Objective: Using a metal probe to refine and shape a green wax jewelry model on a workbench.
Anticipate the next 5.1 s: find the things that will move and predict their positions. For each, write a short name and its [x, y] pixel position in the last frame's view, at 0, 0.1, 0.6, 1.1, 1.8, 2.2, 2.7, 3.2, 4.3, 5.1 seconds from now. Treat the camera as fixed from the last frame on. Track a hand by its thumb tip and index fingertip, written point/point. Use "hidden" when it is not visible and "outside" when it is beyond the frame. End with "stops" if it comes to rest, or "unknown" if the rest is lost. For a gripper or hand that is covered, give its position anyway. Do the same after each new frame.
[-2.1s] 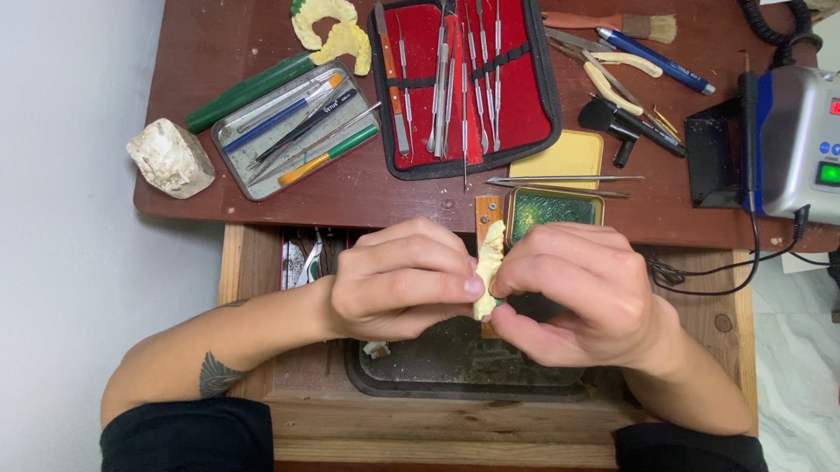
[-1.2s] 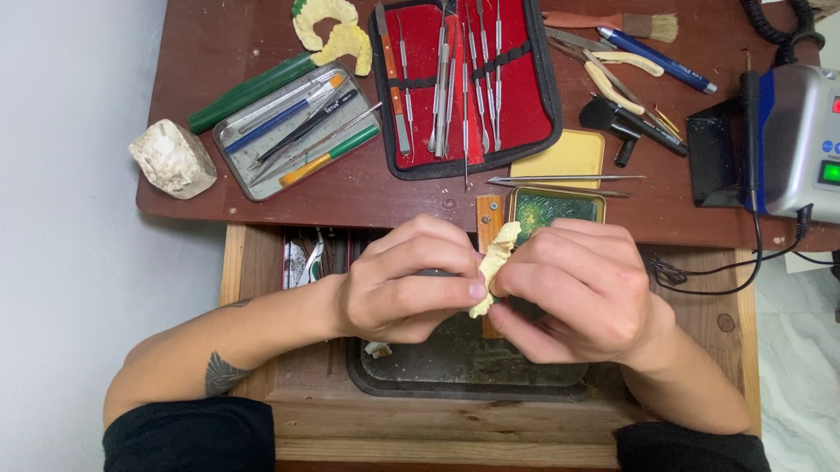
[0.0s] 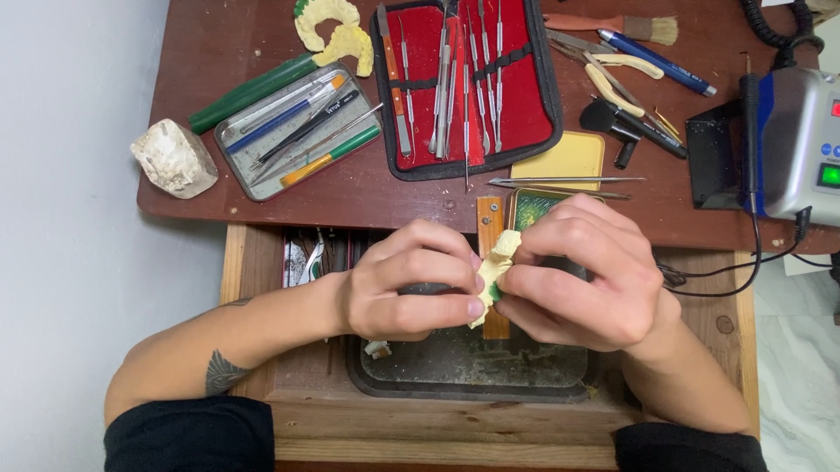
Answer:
yellow dental arch cast: [491, 273] [491, 275] [491, 283] [491, 266] [491, 265] [489, 255] [484, 237] [461, 181] [434, 197] [434, 197]
small green wax model: [495, 292] [495, 296] [494, 304] [494, 293] [495, 288] [495, 285] [507, 285] [519, 286] [499, 271] [481, 250]
left hand: [464, 314]/[475, 306] [469, 316]/[475, 310] [467, 318]/[470, 320] [471, 296]/[477, 287] [470, 293]/[480, 285] [473, 287]/[478, 274] [479, 273]/[483, 259] [468, 211]/[467, 200] [494, 285]/[493, 256] [480, 245]/[479, 239]
right hand: [491, 284]/[507, 274] [492, 286]/[507, 276] [495, 298]/[507, 285] [488, 293]/[504, 278] [486, 292]/[498, 277] [486, 286]/[491, 265] [490, 262]/[500, 251] [502, 299]/[521, 274] [499, 268]/[502, 254] [603, 129]/[624, 116]

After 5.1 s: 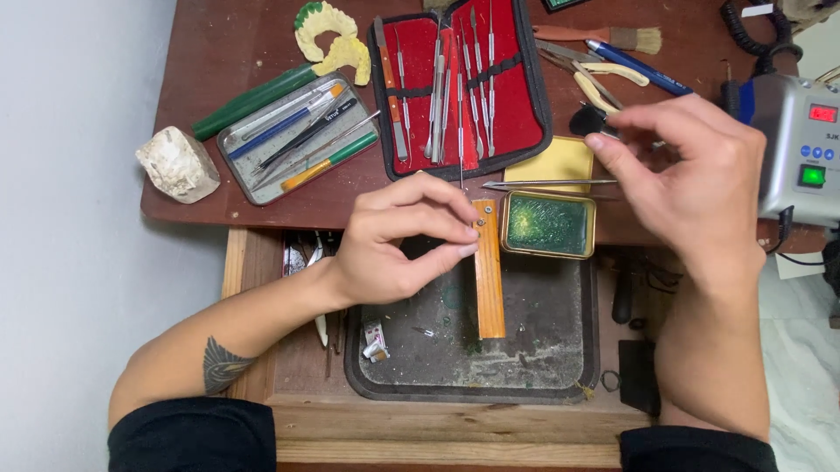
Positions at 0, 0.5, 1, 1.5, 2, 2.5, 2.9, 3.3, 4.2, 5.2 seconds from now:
small green wax model: [476, 249] [465, 236] [469, 248] [474, 261] [479, 273] [472, 266] [467, 265] [467, 267] [469, 273] [475, 274]
slim metal needle file: [551, 193] [551, 193] [551, 193] [551, 193] [553, 179] [513, 212] [492, 277] [475, 269] [476, 267] [466, 265]
left hand: [475, 244]/[474, 238] [474, 247]/[456, 242] [482, 330]/[486, 334] [488, 302]/[499, 295] [483, 301]/[478, 265] [476, 289]/[468, 259] [466, 290]/[459, 258] [462, 281]/[459, 261] [472, 294]/[460, 270] [476, 303]/[462, 273]
right hand: [592, 134]/[611, 121] [532, 162]/[543, 157] [572, 130]/[585, 131] [628, 215]/[615, 207] [612, 199]/[586, 176] [591, 228]/[601, 195] [556, 271]/[566, 254] [542, 269]/[542, 254] [542, 274]/[551, 263] [526, 275]/[534, 265]

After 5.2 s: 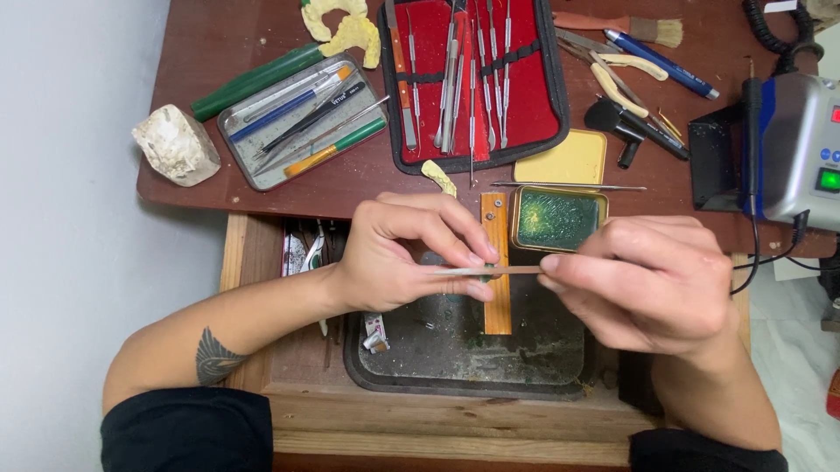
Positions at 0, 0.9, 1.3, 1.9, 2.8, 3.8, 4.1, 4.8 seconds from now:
slim metal needle file: [499, 270] [505, 274] [505, 274] [551, 257] [524, 270] [525, 273] [522, 272] [493, 272]
left hand: [486, 301]/[474, 270] [491, 299]/[474, 268] [493, 297]/[479, 269] [480, 275]/[472, 259] [494, 288]/[478, 232] [497, 288]/[481, 242] [495, 288]/[479, 243] [490, 297]/[469, 244]
right hand: [540, 274]/[549, 263] [545, 276]/[555, 261] [543, 269]/[557, 264] [605, 255]/[621, 244] [563, 265]/[581, 261] [561, 265]/[579, 260] [560, 265]/[579, 263] [539, 269]/[551, 257]

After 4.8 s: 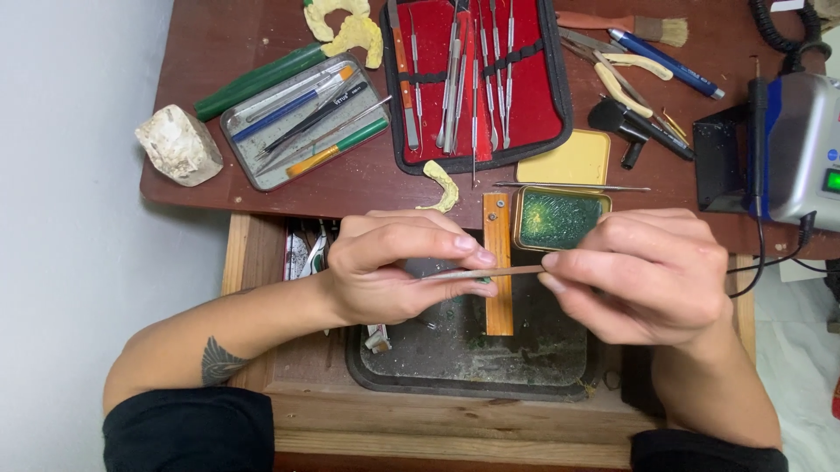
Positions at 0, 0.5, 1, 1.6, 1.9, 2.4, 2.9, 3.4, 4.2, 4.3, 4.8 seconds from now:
slim metal needle file: [493, 273] [546, 269] [533, 268] [526, 268] [519, 270] [555, 265] [528, 273] [503, 271] [538, 266] [524, 266] [528, 269]
left hand: [491, 299]/[468, 246] [494, 294]/[471, 244] [493, 284]/[469, 236] [495, 285]/[475, 240] [497, 290]/[478, 240] [492, 290]/[470, 238] [491, 291]/[475, 238] [492, 296]/[481, 248] [489, 290]/[478, 257] [488, 288]/[478, 258] [493, 290]/[482, 265]
right hand: [540, 271]/[552, 258] [597, 262]/[614, 258] [583, 270]/[601, 264] [572, 267]/[592, 265] [567, 267]/[580, 265] [612, 264]/[628, 256] [570, 265]/[588, 263] [550, 265]/[566, 260] [579, 261]/[595, 252] [561, 260]/[578, 255] [562, 259]/[579, 255]

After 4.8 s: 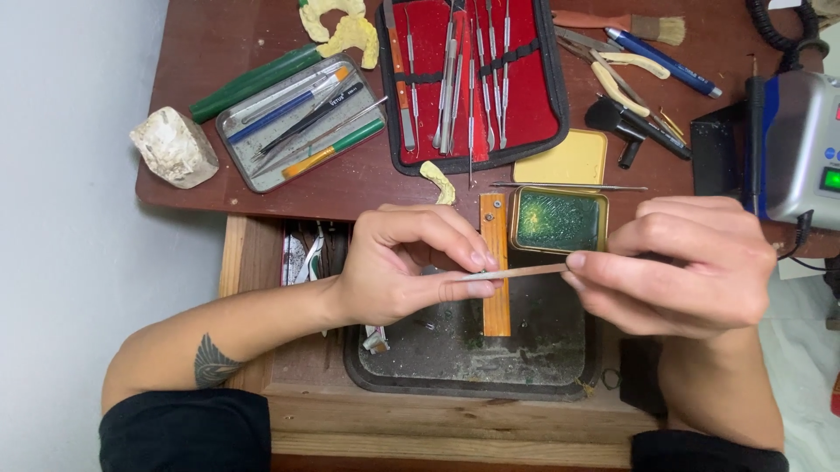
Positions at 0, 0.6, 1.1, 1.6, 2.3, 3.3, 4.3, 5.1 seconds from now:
slim metal needle file: [524, 271] [552, 264] [509, 278] [506, 280] [531, 287] [506, 287] [528, 270] [526, 279]
left hand: [490, 293]/[478, 268] [486, 303]/[476, 273] [488, 300]/[476, 275] [490, 305]/[481, 278] [490, 307]/[475, 282] [493, 306]/[482, 282] [487, 312]/[482, 270] [480, 312]/[478, 276]
right hand: [558, 262]/[575, 257] [595, 254]/[615, 246] [548, 268]/[565, 264] [542, 276]/[560, 264] [572, 275]/[589, 265] [543, 281]/[556, 268] [577, 262]/[591, 252] [565, 268]/[580, 261]

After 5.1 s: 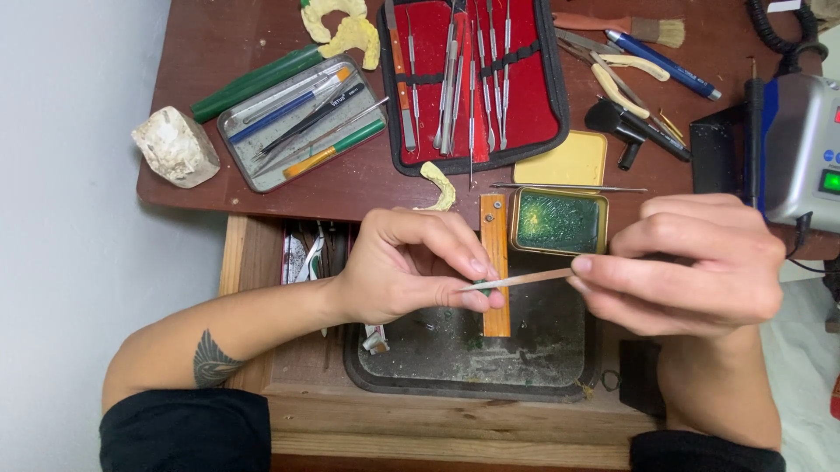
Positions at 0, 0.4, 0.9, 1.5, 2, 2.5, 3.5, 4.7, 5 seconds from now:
slim metal needle file: [525, 279] [515, 276] [511, 278] [526, 281] [520, 284] [532, 280] [520, 284] [558, 257] [538, 266]
left hand: [479, 312]/[477, 276] [478, 304]/[473, 274] [476, 309]/[475, 281] [475, 309]/[477, 281] [476, 303]/[475, 282] [471, 314]/[457, 281] [485, 312]/[453, 289] [484, 299]/[463, 277] [481, 300]/[461, 275]
right hand: [564, 269]/[578, 262] [550, 268]/[565, 258] [547, 272]/[561, 259] [565, 270]/[581, 260] [554, 275]/[571, 262] [571, 269]/[591, 260] [560, 275]/[576, 267] [604, 250]/[624, 240] [583, 261]/[603, 251]

